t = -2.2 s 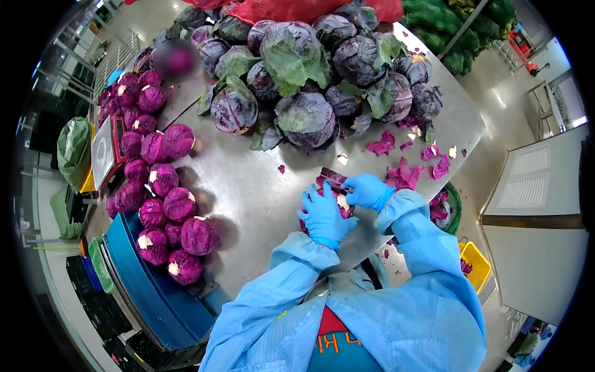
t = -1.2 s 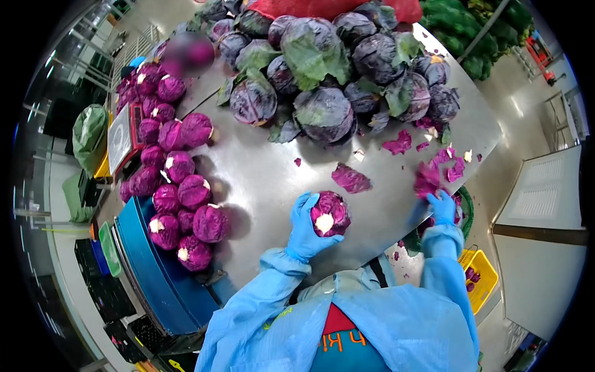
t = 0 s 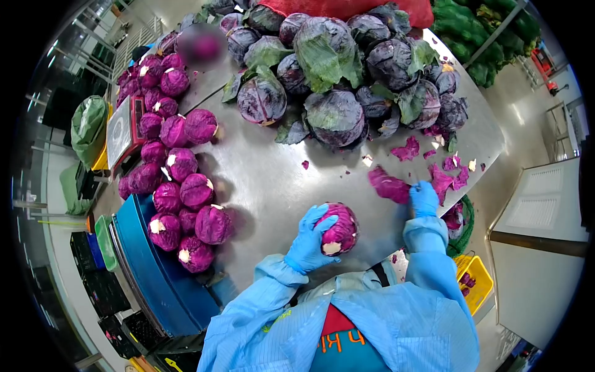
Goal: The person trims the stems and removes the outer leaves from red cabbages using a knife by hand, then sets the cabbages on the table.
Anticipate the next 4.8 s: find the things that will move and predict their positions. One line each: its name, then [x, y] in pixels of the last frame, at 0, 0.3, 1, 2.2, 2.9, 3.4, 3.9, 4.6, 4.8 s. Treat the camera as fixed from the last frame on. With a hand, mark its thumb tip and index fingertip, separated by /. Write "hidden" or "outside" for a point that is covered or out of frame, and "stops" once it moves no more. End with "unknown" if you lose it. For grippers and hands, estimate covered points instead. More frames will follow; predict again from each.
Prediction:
trimmed red cabbage: [335, 229] [336, 228] [342, 227] [346, 233] [341, 236] [333, 242] [341, 219] [358, 217] [360, 216]
small knife: hidden hidden [360, 209] [366, 215] [354, 209] [376, 196] [395, 184] [376, 211] [370, 219]
oblong purple cabbage leaf: [389, 185] [406, 180] [406, 180] [406, 180] [406, 180] [406, 180] [406, 180] hidden hidden
torn purple cabbage leaf: hidden hidden hidden hidden hidden [382, 207] [418, 192] hidden hidden
left hand: [338, 256]/[336, 218] [343, 243]/[325, 205] [351, 243]/[329, 202] [363, 245]/[325, 218] [346, 258]/[327, 212] [335, 266]/[321, 218] [339, 212]/[309, 191] [370, 237]/[343, 196] [374, 234]/[343, 195]
right hand: [413, 186]/[418, 185] [364, 217]/[369, 199] [357, 213]/[358, 209] [366, 231]/[368, 224] [353, 231]/[348, 213] [404, 201]/[406, 197] [386, 186]/[384, 176] [415, 219]/[412, 217] [374, 232]/[377, 236]

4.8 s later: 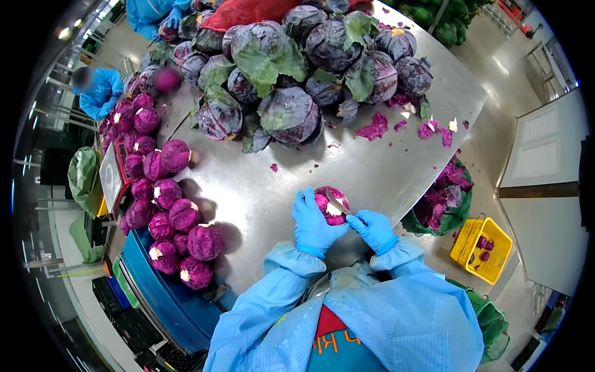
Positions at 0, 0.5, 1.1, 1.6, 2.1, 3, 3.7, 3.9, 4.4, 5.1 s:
trimmed red cabbage: [328, 207] [328, 206] [329, 203] [317, 210] [322, 208] [315, 218] [315, 220] [307, 227] [300, 233] [294, 237]
small knife: [342, 207] [336, 198] [343, 187] hidden hidden hidden [326, 197] hidden hidden hidden
small purple cabbage leaf: hidden hidden hidden hidden hidden [395, 181] [424, 189] [424, 189] hidden hidden
left hand: [349, 223]/[307, 190] [351, 221]/[311, 188] [348, 216]/[312, 184] [333, 227]/[301, 192] [336, 228]/[316, 184] [324, 240]/[308, 204] [328, 227]/[305, 196] [311, 244]/[294, 203] [306, 248]/[289, 211] [299, 245]/[283, 210]
right hand: [347, 220]/[355, 224] [339, 204]/[351, 212] [339, 200]/[340, 183] [374, 186]/[374, 181] [346, 204]/[346, 176] [405, 178]/[409, 175] [330, 210]/[326, 196] [343, 196]/[346, 197] [327, 225]/[331, 197] [363, 186]/[370, 188]

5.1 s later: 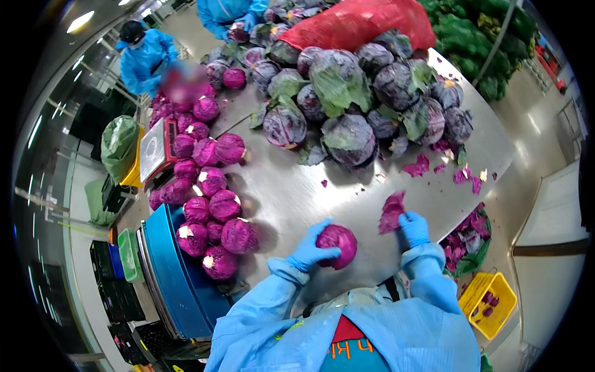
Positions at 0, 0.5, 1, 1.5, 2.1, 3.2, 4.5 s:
trimmed red cabbage: [336, 246] [345, 230] [340, 230] [336, 227] [336, 228] [354, 240] [368, 245]
small knife: hidden hidden [348, 235] [342, 225] [358, 210] hidden [433, 214]
left hand: [339, 254]/[329, 221] [355, 245]/[352, 211] [354, 249]/[330, 213] [351, 242]/[333, 213] [349, 244]/[324, 212] [360, 260]/[347, 215] [376, 268]/[378, 240]
right hand: [400, 215]/[405, 218] [463, 239]/[476, 230] [353, 245]/[356, 251] [347, 232]/[353, 241] [350, 225]/[356, 220] [395, 232]/[400, 227] [428, 216]/[429, 221]

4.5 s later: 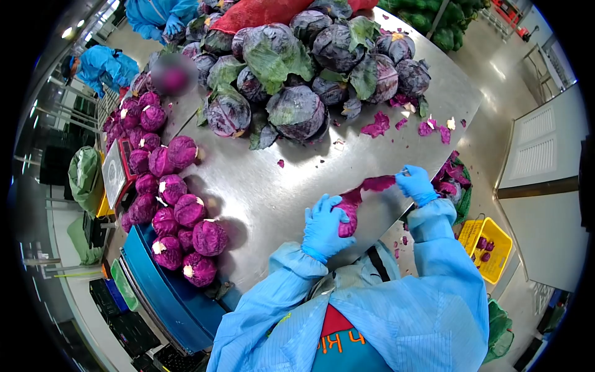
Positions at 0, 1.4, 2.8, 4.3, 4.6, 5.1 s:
trimmed red cabbage: [337, 219] [311, 212] [329, 205] [333, 206] [311, 217] [317, 222]
small knife: [402, 173] [455, 180] [338, 207] [351, 168] [416, 173] [371, 182]
left hand: [351, 241]/[345, 212] [317, 222]/[297, 191] [345, 218]/[313, 191] [346, 222]/[319, 189] [324, 235]/[291, 201] [327, 230]/[306, 202]
right hand: [397, 176]/[399, 180] [446, 189]/[454, 187] [344, 214]/[350, 219] [349, 182]/[353, 179] [419, 175]/[419, 174] [330, 200]/[327, 193]

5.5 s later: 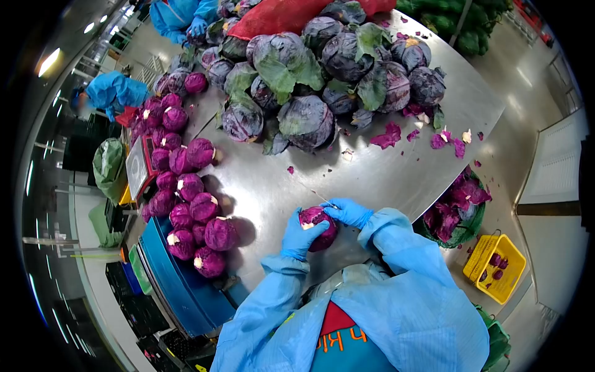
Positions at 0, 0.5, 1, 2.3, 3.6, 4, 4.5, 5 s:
trimmed red cabbage: [316, 229] [315, 230] [307, 236] [296, 227] [300, 240] [299, 238] [303, 242] [305, 244]
small knife: [326, 201] [317, 202] [422, 183] [299, 207] [355, 184] [303, 235] [305, 233] [308, 232]
rounded purple cabbage leaf: hidden hidden [405, 202] [432, 187] stops
left hand: [326, 226]/[301, 209] [319, 230]/[303, 208] [308, 239]/[291, 214] [300, 221]/[303, 210] [304, 251]/[309, 219] [306, 244]/[307, 222] [309, 258]/[303, 217] [311, 259]/[310, 226]
right hand: [324, 212]/[320, 208] [329, 213]/[329, 209] [420, 193]/[422, 186] [309, 212]/[306, 203] [354, 197]/[356, 179] [313, 236]/[302, 221] [365, 186]/[369, 170] [311, 249]/[308, 230]

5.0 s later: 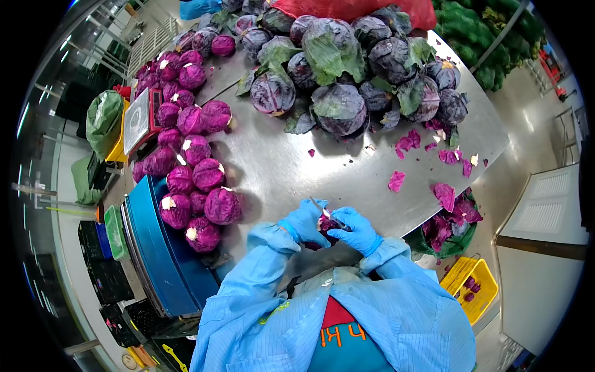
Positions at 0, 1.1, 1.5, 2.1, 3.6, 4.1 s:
small knife: [330, 217] [343, 213] [383, 198] [342, 219] [333, 210] [419, 176]
left hand: [325, 245]/[328, 211] [334, 245]/[337, 217] [330, 245]/[332, 206] [340, 234]/[325, 205] [323, 249]/[303, 209] [307, 215]/[321, 212]
right hand: [331, 234]/[330, 214] [339, 232]/[339, 223] [372, 200]/[368, 201] [337, 231]/[334, 209] [327, 220]/[329, 213] [415, 189]/[421, 172]

